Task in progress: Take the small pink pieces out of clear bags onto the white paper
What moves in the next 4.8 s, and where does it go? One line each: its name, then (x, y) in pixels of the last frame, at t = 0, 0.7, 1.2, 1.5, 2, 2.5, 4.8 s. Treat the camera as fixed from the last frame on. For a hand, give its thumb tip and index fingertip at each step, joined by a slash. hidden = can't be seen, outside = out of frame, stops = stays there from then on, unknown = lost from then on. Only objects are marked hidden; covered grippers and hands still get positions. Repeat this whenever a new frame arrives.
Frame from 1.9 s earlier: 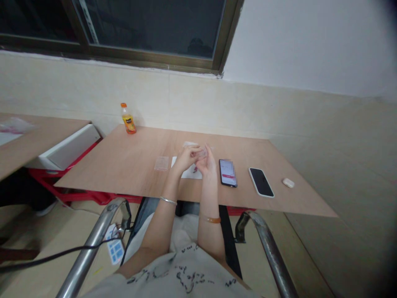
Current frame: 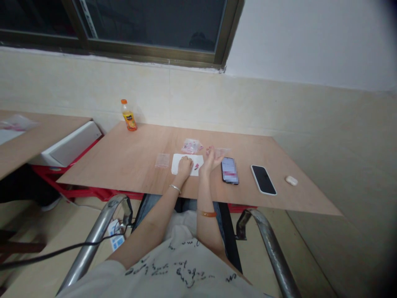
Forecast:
small clear plastic bag: (216, 153) (212, 147) (195, 148) (185, 146) (173, 152) (166, 159) (160, 153)
left hand: (192, 163)/(192, 166) (189, 157)/(191, 161) (191, 154)/(189, 156) (177, 152)/(178, 155) (162, 156)/(163, 155) (165, 163)/(167, 156) (191, 135)/(191, 138)
right hand: (214, 148)/(220, 146) (207, 146)/(213, 146) (195, 148)/(198, 146) (187, 151)/(193, 145) (175, 158)/(179, 149) (168, 163)/(163, 161) (197, 132)/(197, 131)

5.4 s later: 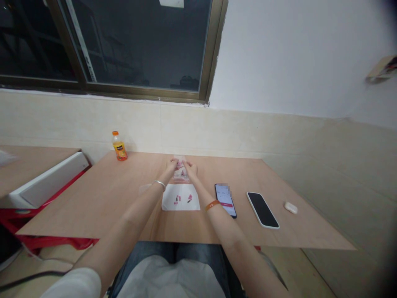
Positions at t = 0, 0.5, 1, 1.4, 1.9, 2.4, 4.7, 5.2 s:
small clear plastic bag: (180, 164) (179, 165) (174, 176) (178, 178) (179, 181) (176, 183) (188, 186) (184, 184)
bunch of small pink pieces: hidden hidden (174, 181) (177, 184) (180, 185) (176, 187) (180, 193) (174, 195)
right hand: (184, 162)/(184, 164) (182, 166)/(181, 168) (178, 183)/(177, 185) (179, 179)/(177, 183) (180, 178)/(179, 183) (177, 178)/(175, 183) (186, 179)/(184, 177) (175, 184)/(184, 174)

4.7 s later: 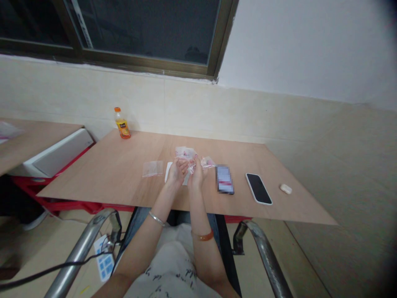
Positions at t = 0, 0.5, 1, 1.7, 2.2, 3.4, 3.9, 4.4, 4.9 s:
small clear plastic bag: (191, 163) (187, 161) (214, 165) (220, 169) (219, 170) (201, 164) (179, 161) (172, 157) (154, 168)
bunch of small pink pieces: (183, 169) (177, 171) (172, 173) hidden hidden hidden (172, 171) stops
left hand: (180, 159)/(187, 160) (182, 160)/(187, 160) (172, 159)/(175, 158) (175, 160)/(174, 168) (177, 159)/(178, 160) (183, 159)/(184, 159) (176, 164)/(174, 165) (163, 160)/(161, 160) (148, 166)/(147, 161)
right hand: (190, 157)/(188, 155) (178, 160)/(187, 153) (206, 160)/(207, 159) (215, 165)/(219, 166) (214, 165)/(218, 168) (193, 163)/(194, 163) (178, 169)/(177, 168) (174, 170)/(175, 165) (160, 182)/(158, 173)

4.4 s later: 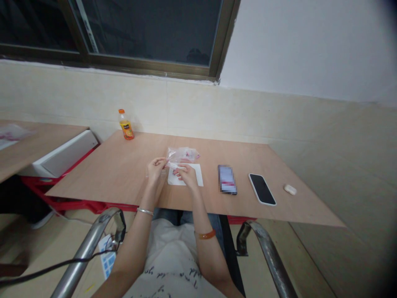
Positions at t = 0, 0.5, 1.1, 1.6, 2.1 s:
small clear plastic bag: (175, 157) (157, 168) stops
left hand: (166, 160)/(165, 160) (151, 166)/(150, 161) (155, 172)/(158, 166) (156, 172)/(160, 165) (160, 169)/(160, 164)
right hand: (177, 170)/(177, 165) (163, 182)/(161, 173) (155, 181)/(156, 174) stops

